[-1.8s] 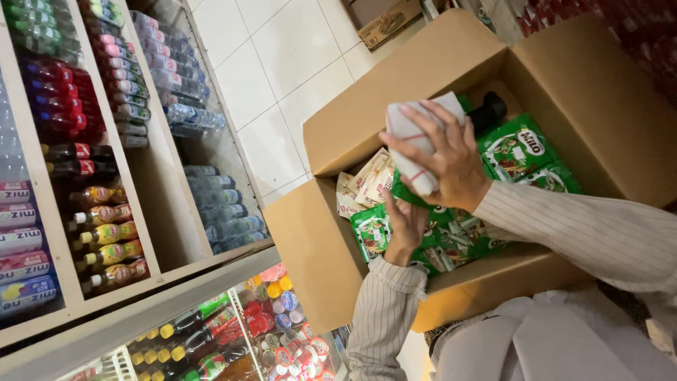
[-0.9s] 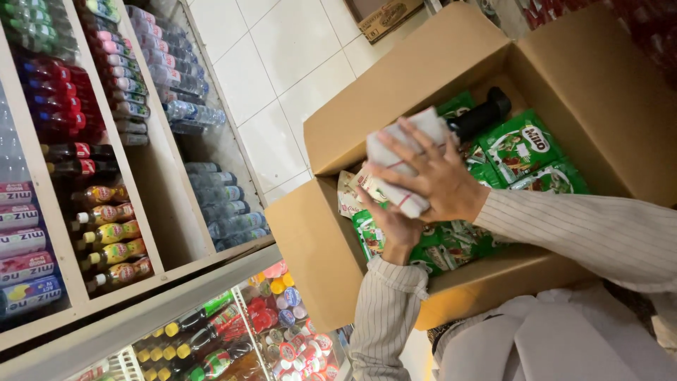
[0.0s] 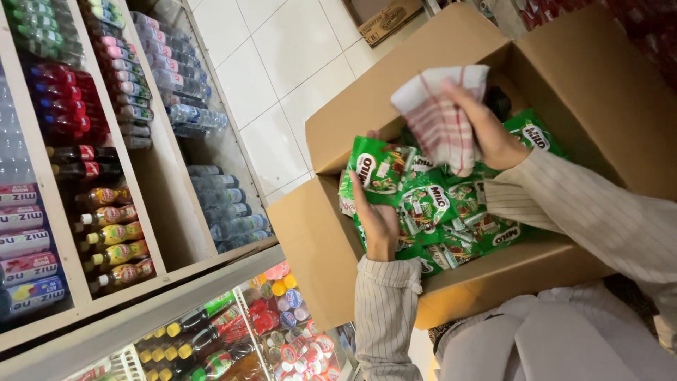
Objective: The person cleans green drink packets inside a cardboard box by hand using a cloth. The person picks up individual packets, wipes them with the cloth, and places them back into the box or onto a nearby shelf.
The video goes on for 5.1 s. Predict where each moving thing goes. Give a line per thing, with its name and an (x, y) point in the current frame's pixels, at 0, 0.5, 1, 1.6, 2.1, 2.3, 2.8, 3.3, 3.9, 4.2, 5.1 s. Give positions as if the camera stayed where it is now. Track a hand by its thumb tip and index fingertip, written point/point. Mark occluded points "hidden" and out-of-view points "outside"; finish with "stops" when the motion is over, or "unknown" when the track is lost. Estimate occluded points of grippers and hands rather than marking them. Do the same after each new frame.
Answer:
white cloth with red stripes: (442, 114) (431, 150) (419, 176) (424, 161) (409, 156) (424, 136) (454, 120) (419, 139) (406, 164) (405, 153) (391, 157)
green Milo drink packet: (379, 166) (375, 166) (367, 169) (368, 178) (402, 190) (414, 194) (400, 169) (409, 196) hidden hidden (370, 176)
left hand: (351, 169)/(366, 139) (347, 169)/(349, 141) (336, 187)/(356, 139) (323, 184)/(351, 140) (373, 188)/(402, 158) (386, 185)/(413, 156) (353, 172)/(391, 134) (387, 183)/(412, 160) (355, 173)/(391, 141) (366, 180)/(396, 151) (349, 178)/(361, 148)
right hand: (449, 89)/(420, 94) (410, 157)/(405, 150) (410, 179)/(408, 164) (402, 197)/(404, 157) (399, 194)/(377, 155) (403, 172)/(394, 126) (431, 156)/(429, 114) (398, 177)/(387, 137) (403, 203)/(383, 172) (393, 195)/(373, 158) (387, 204)/(368, 150)

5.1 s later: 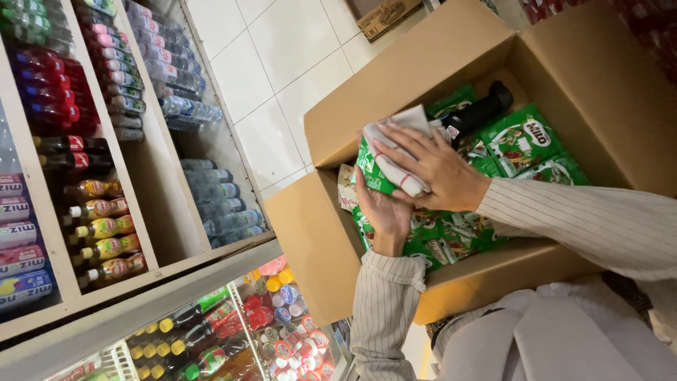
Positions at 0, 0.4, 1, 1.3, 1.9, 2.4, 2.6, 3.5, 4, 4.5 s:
white cloth with red stripes: (400, 150) (403, 169) (443, 145) (438, 139) (446, 151) (452, 126) (448, 141) (471, 102) (443, 125) (407, 136)
green Milo drink packet: (376, 169) (365, 160) (376, 155) (361, 159) (431, 168) (420, 163) (422, 169) (446, 176) (448, 171) (452, 153)
left hand: (354, 170)/(367, 140) (333, 179)/(352, 140) (379, 158)/(379, 147) (361, 161)/(360, 149) (451, 169)/(443, 153) (438, 166)/(424, 153) (441, 169)/(428, 160) (430, 161)/(413, 134) (432, 160)/(413, 137) (418, 165)/(399, 156)
right hand: (393, 199)/(376, 142) (401, 189)/(384, 150) (412, 146)/(414, 140) (444, 103)/(422, 108) (456, 109)/(437, 130) (468, 105)/(440, 115) (426, 133)/(431, 134) (490, 76)/(479, 78) (456, 97)/(432, 112) (449, 162)/(449, 131)

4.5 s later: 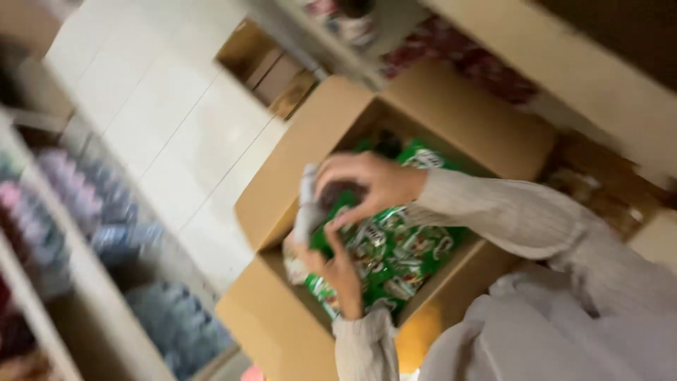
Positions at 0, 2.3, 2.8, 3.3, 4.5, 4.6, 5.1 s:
white cloth with red stripes: (308, 206) (339, 233) (341, 231) (343, 230) (322, 137) (325, 136) (331, 131)
green Milo drink packet: (336, 212) outside outside hidden hidden hidden hidden
green Milo drink packet: (351, 249) (351, 249) (351, 249) (351, 249) (351, 249) (351, 237) (319, 217)
left hand: (328, 226)/(310, 225) (331, 230)/(325, 223) (334, 229)/(328, 220) (335, 227)/(329, 218) (326, 215)/(311, 212) (356, 225)/(325, 217) (329, 220)/(320, 214)
right hand: (337, 220)/(327, 196) outside outside outside (319, 131)/(322, 122) (323, 122)/(329, 111) (322, 120)/(329, 119)

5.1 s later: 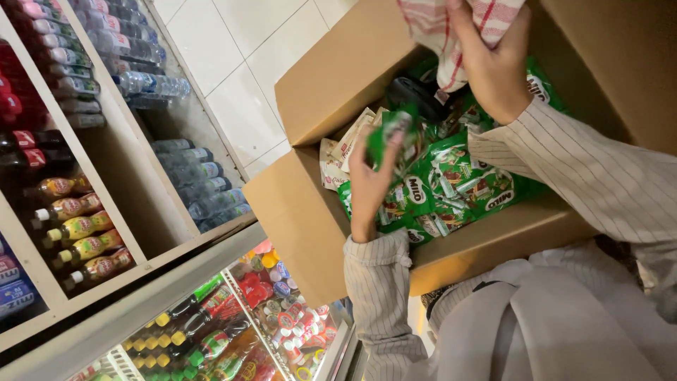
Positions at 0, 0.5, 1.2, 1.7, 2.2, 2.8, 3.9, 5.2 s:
white cloth with red stripes: (457, 32) (364, 153) (395, 126) (430, 81) (382, 132) (413, 117) (406, 94) (398, 140)
green Milo drink packet: (391, 138) hidden hidden (378, 140) (373, 143) (368, 146) (350, 141) (344, 147)
left hand: (401, 145)/(390, 134) (345, 142)/(340, 111) (366, 157)/(383, 131) (330, 148)/(358, 103) (338, 164)/(366, 128) (325, 145)/(345, 102) (321, 150)/(321, 112) (297, 164)/(321, 106)
right hand: (456, 10)/(462, 12) (383, 188)/(354, 150) (377, 140)/(369, 111) (414, 106)/(409, 57) (359, 168)/(346, 138) (389, 144)/(381, 116) (401, 96)/(391, 104) (378, 179)/(374, 142)

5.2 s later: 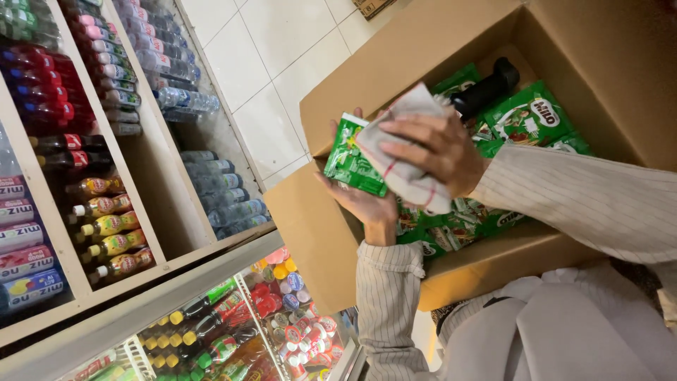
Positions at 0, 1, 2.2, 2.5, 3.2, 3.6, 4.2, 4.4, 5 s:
white cloth with red stripes: (407, 150) (444, 95) (408, 163) (403, 144) (429, 87) (433, 84) (410, 123) (413, 129) (430, 87)
green Milo drink packet: (357, 158) (393, 154) (373, 145) (373, 149) (373, 157) (350, 153) (369, 143) (371, 146) (411, 152)
left hand: (312, 174)/(335, 120) (346, 156)/(379, 115) (341, 159)/(379, 115) (364, 166)/(385, 137) (329, 159)/(360, 116) (334, 158)/(341, 135) (377, 146)/(365, 135) (381, 147)/(375, 139) (402, 154)/(398, 146)
right hand: (389, 188)/(384, 153) (418, 135)/(414, 92) (392, 188)/(375, 169) (384, 188)/(366, 148) (422, 66)/(413, 61) (442, 27)/(409, 43) (384, 133)/(385, 125) (386, 135)/(387, 121) (430, 73)/(436, 96)

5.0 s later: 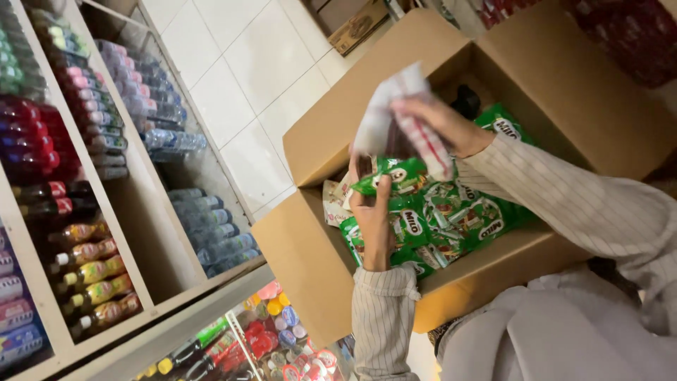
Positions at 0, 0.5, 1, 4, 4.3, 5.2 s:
white cloth with red stripes: (402, 119) (390, 143) (372, 150) (396, 163) (391, 168) (474, 67)
left hand: (383, 179)/(379, 172) (382, 176)/(379, 171) (388, 171)/(378, 166) (368, 167)/(334, 158) (350, 164)/(340, 152) (459, 182)/(437, 146)
right hand: (400, 107)/(408, 126) (380, 155)/(373, 129) (408, 178)/(398, 155) unknown

